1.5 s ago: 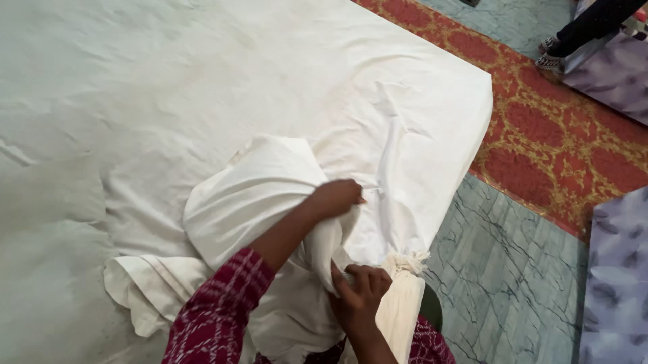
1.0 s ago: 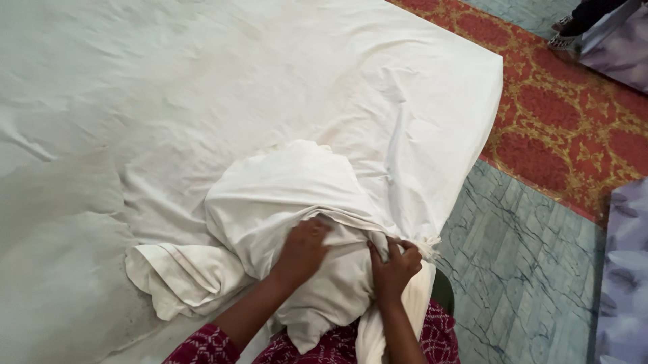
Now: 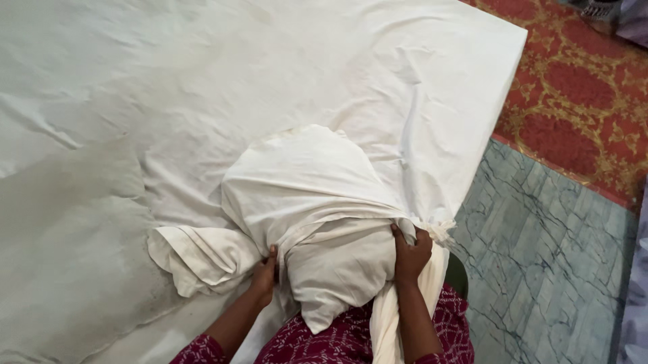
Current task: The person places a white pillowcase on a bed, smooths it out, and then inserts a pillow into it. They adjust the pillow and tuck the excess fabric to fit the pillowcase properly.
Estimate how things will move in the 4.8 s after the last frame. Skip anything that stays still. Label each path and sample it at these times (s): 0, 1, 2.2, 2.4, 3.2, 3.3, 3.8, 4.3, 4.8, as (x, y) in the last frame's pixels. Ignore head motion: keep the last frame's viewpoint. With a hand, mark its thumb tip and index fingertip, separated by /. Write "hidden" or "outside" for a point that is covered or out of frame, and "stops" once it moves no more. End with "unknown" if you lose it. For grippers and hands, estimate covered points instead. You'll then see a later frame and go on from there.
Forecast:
white pillowcase: (309, 187) (344, 139) (344, 119) (345, 119) (339, 128) (343, 127) (359, 136) (356, 137) (351, 147)
grey-white pillow: (332, 258) (337, 196) (347, 173) (350, 168) (351, 168) (351, 168) (361, 179) (361, 183) (350, 197)
left hand: (275, 246)/(278, 261) (283, 217)/(278, 214) (313, 196)/(317, 201) (298, 196)/(305, 198) (301, 215)/(292, 202) (300, 228)/(294, 229) (329, 238)/(328, 228) (344, 218)/(340, 215) (322, 211)/(316, 209)
right hand: (393, 227)/(406, 229) (385, 216)/(402, 208) (338, 210)/(356, 177) (343, 197)/(358, 174) (346, 192)/(359, 171) (346, 193)/(360, 171) (349, 211)/(350, 185) (348, 214)/(344, 205) (409, 231)/(419, 230)

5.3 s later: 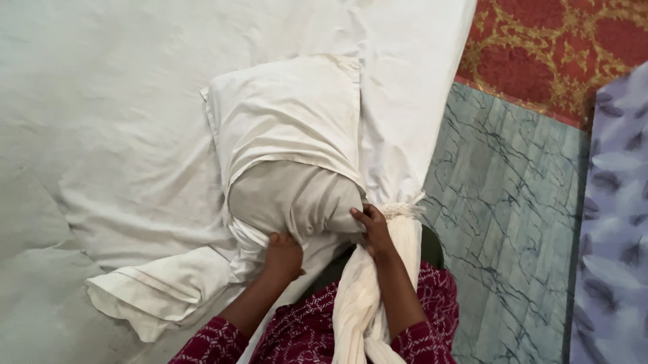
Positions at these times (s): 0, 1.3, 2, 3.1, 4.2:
white pillowcase: (289, 136) (282, 150) (287, 158) (268, 178) (262, 192)
grey-white pillow: (294, 190) (282, 192) (288, 195) (274, 221) (266, 235)
left hand: (302, 277)/(289, 252) (340, 220)/(346, 215) (229, 221)/(234, 228) (229, 211)/(234, 195) (258, 263)/(251, 248)
right hand: (353, 210)/(353, 208) (347, 200)/(357, 195) (362, 195)/(367, 193) (333, 221)/(329, 207) (345, 223)/(349, 220)

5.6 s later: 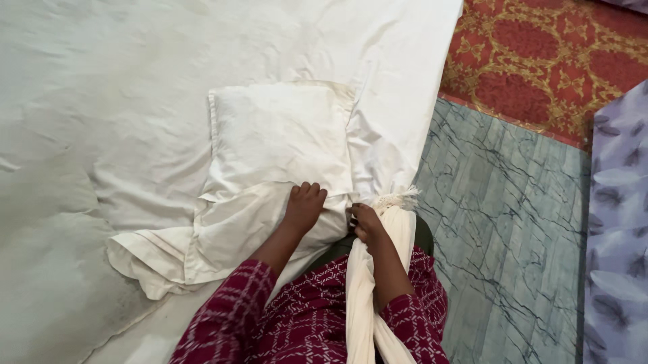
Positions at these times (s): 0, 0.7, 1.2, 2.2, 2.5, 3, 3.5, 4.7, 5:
white pillowcase: (275, 177) (270, 172) (267, 167) (274, 170) (272, 165) (277, 166) (267, 165) (273, 149) (273, 149)
left hand: (322, 207)/(323, 191) (307, 170)/(305, 165) (292, 196)/(286, 172) (213, 211)/(210, 196) (199, 178)/(196, 174) (210, 203)/(204, 184) (301, 177)/(307, 170) (315, 142)/(317, 129) (312, 186)/(303, 176)
right hand: (348, 208)/(347, 206) (349, 215)/(358, 218) (356, 210)/(358, 198) (321, 221)/(323, 211) (321, 220)/(322, 211) (327, 216)/(329, 204) (340, 207)/(344, 195) (338, 198)/(341, 184) (346, 183)/(354, 177)

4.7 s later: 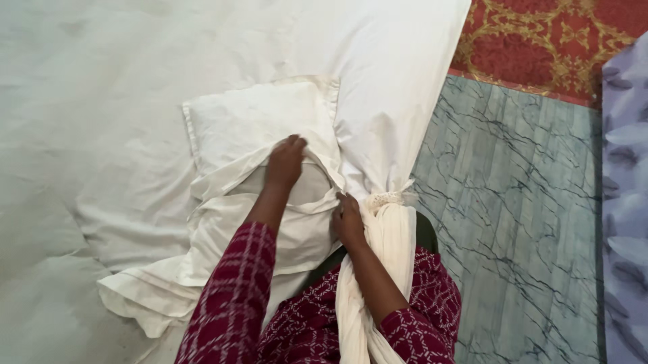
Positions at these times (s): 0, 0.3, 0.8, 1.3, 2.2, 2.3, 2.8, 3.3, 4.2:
white pillowcase: (261, 167) (261, 167) (261, 169) (271, 176) (264, 181) (264, 181) (262, 182) (260, 187) (259, 182)
left hand: (304, 154)/(305, 140) (305, 203)/(294, 192) (310, 165)/(304, 162) (242, 188)/(249, 181) (207, 215)/(200, 210) (206, 216)/(197, 211) (213, 204)/(213, 194) (243, 197)/(239, 196) (195, 197)/(181, 204)
right hand: (336, 208)/(338, 193) (342, 191)/(351, 184) (362, 187)/(362, 189) (353, 192)/(362, 190) (321, 206)/(326, 193) (321, 206)/(332, 189) (330, 207)/(338, 192) (332, 206)/(331, 199) (333, 193)/(336, 188)

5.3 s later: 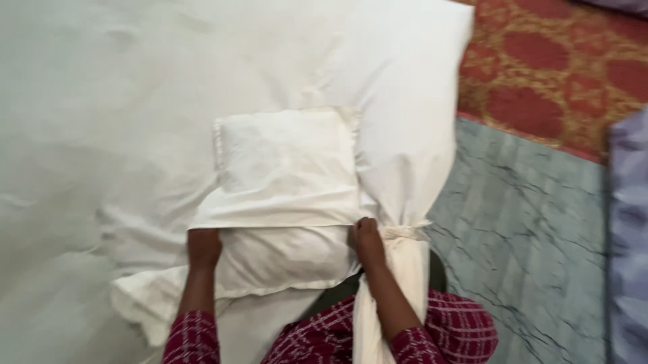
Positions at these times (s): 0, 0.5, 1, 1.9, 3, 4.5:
white pillowcase: (286, 202) (282, 196) (288, 197) (283, 210) (279, 212) (276, 215)
left hand: (215, 230)/(217, 220) (220, 208)/(219, 204) (218, 205)/(214, 201) (199, 226)/(205, 244) (238, 259)/(236, 248) (325, 274)/(334, 255)
right hand: (353, 227)/(359, 226) (355, 226)/(357, 220) (364, 223)/(370, 221) (362, 223)/(362, 231) (362, 235)/(370, 228) (345, 248)/(346, 236)

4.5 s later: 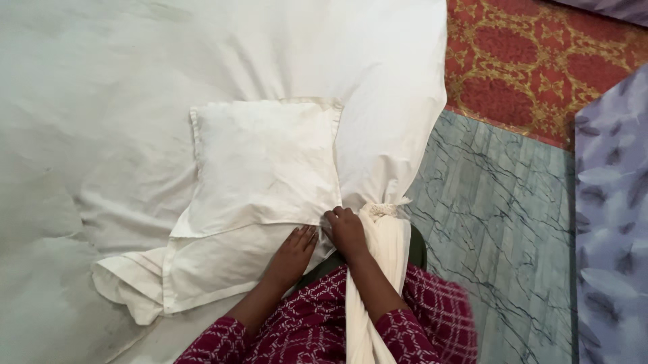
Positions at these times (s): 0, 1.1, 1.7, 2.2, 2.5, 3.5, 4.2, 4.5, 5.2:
white pillowcase: (258, 197) (257, 186) (257, 191) (257, 199) (257, 203) (252, 188) (269, 195) (270, 186) (270, 158)
left hand: (306, 254)/(315, 236) (333, 207)/(329, 203) (330, 223)/(327, 213) (243, 242)/(243, 227) (257, 231)/(262, 218) (232, 225)/(215, 202) (189, 215)/(190, 232) (208, 201)/(206, 216) (217, 166)/(206, 153)
right hand: (326, 228)/(327, 217) (335, 213)/(335, 208) (334, 221)/(335, 216) (327, 235)/(328, 231) (329, 236)/(331, 231) (324, 222)/(331, 198) (347, 200)/(350, 214) (333, 190)/(333, 200) (316, 165)/(333, 139)

